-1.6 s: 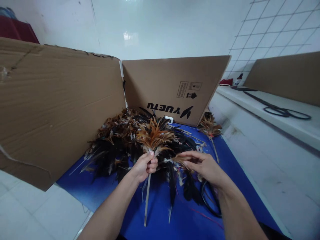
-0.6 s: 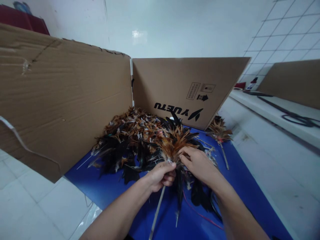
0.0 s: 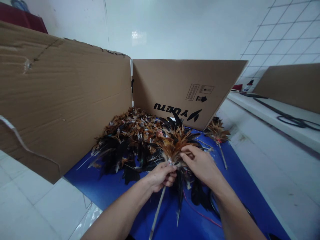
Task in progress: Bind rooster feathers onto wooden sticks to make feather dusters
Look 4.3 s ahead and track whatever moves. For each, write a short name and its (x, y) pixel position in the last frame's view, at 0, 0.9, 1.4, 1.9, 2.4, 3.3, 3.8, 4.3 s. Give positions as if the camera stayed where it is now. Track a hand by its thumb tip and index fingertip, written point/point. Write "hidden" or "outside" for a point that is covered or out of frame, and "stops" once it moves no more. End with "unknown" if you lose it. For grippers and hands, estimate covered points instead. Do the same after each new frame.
feather duster on wooden stick: (173, 154) (157, 144) (158, 144) (160, 145) (162, 146) (164, 147) (164, 147) (167, 150)
orange-brown feather tuft: hidden hidden hidden hidden (180, 182) (192, 165) (197, 164) (196, 163)
left hand: (180, 168)/(171, 169) (163, 151)/(158, 156) (164, 152)/(159, 156) (165, 154)/(161, 157) (166, 154)/(162, 158) (169, 157)/(164, 160) (169, 157)/(165, 160) (173, 161)/(169, 164)
right hand: (184, 153)/(182, 153) (185, 178)/(184, 174) (180, 173)/(178, 175) (177, 168)/(173, 164) (191, 182)/(184, 184) (191, 174)/(192, 175) (191, 171)/(193, 170) (190, 166)/(191, 168)

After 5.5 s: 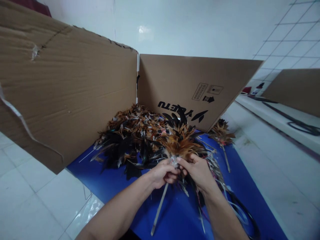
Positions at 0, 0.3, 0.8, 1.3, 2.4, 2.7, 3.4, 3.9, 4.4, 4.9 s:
feather duster on wooden stick: (177, 152) (177, 152) (170, 145) (170, 145) (174, 150) (173, 150) (172, 150) (173, 152) (184, 159) (197, 167)
small brown feather tuft: hidden hidden hidden (190, 163) (174, 153) (172, 153) hidden hidden hidden hidden
left hand: (181, 173)/(181, 168) (180, 163)/(180, 168) (173, 156)/(169, 159) (173, 155)/(168, 158) (181, 165)/(177, 166) (181, 165)/(178, 166) (181, 165)/(178, 167) (181, 164)/(178, 167) (187, 170)/(180, 174) (204, 187)/(194, 183)
right hand: (176, 157)/(183, 162) (176, 159)/(184, 164) (189, 166)/(188, 166) (191, 165)/(193, 169) (175, 154)/(174, 153) (174, 156)/(172, 156) (174, 157)/(171, 157) (178, 159)/(179, 156) (179, 170)/(174, 173) (185, 167)/(181, 169)

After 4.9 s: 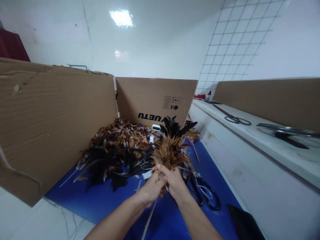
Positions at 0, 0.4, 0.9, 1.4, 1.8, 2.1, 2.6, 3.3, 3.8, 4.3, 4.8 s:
feather duster on wooden stick: (166, 161) (173, 165) (177, 167) (177, 167) (176, 166) (169, 164) (170, 165) stops
left hand: (171, 175)/(167, 175) (171, 175)/(174, 185) (176, 183)/(173, 189) (178, 183)/(169, 186) (179, 180)/(170, 185) (171, 174)/(165, 179) (173, 177)/(165, 181) (173, 181)/(174, 188) (169, 180)/(171, 184) (173, 184)/(167, 185) (173, 182)/(167, 183)
right hand: (157, 164)/(156, 166) (165, 168)/(162, 173) (168, 171)/(165, 174) (170, 171)/(166, 174) (171, 169)/(167, 171) (170, 171)/(168, 166) (167, 170)/(164, 165) (165, 170)/(161, 173) (164, 170)/(162, 173) (166, 173)/(164, 173) (166, 173)/(165, 169)

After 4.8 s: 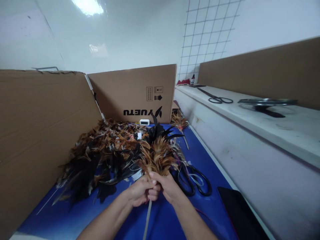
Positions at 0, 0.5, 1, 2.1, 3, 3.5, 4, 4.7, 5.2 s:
feather duster on wooden stick: (155, 165) (148, 162) (141, 157) (139, 156) stops
pale blue plastic tie strip: hidden hidden hidden (185, 157) (161, 212) stops
left hand: (159, 182)/(154, 183) (149, 171)/(150, 174) (145, 165)/(142, 169) (144, 164)/(141, 168) stops
right hand: (151, 173)/(151, 169) (154, 175)/(154, 164) (178, 155)/(175, 153) (186, 152)/(191, 148) (173, 164)/(170, 163) (171, 146)/(171, 149) (181, 138)/(181, 138) (170, 147)/(173, 148) (169, 147)/(171, 146)

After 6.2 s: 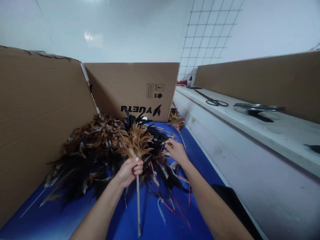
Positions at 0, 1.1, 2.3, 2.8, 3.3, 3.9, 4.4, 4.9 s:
white plastic binding strip: hidden hidden hidden hidden (170, 165) (173, 168) (179, 148) (204, 164)
right hand: (167, 147)/(163, 145) (184, 154)/(181, 153) (180, 150)/(175, 150) (175, 159)/(171, 158) (176, 166)/(175, 169) (179, 170)/(178, 173) (186, 154)/(187, 150) (216, 135)/(218, 133)

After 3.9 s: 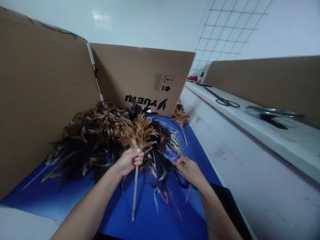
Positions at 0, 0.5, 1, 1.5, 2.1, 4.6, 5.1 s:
feather duster on wooden stick: (138, 141) (138, 141) (139, 141) (142, 145) (143, 146) hidden (158, 170)
white plastic binding strip: (173, 162) (183, 144) (210, 161) (159, 158) (154, 162) (167, 206) (154, 188)
left hand: (142, 150)/(138, 154) (142, 150)/(138, 153) (142, 151)/(138, 154) (146, 153)/(141, 157) (148, 155)/(147, 159) unknown
right hand: (179, 164)/(177, 167) (190, 150)/(191, 146) (231, 133)/(233, 131) (162, 159)/(160, 161) (160, 162)/(157, 165) (171, 187)/(169, 185) (167, 194)/(161, 195)

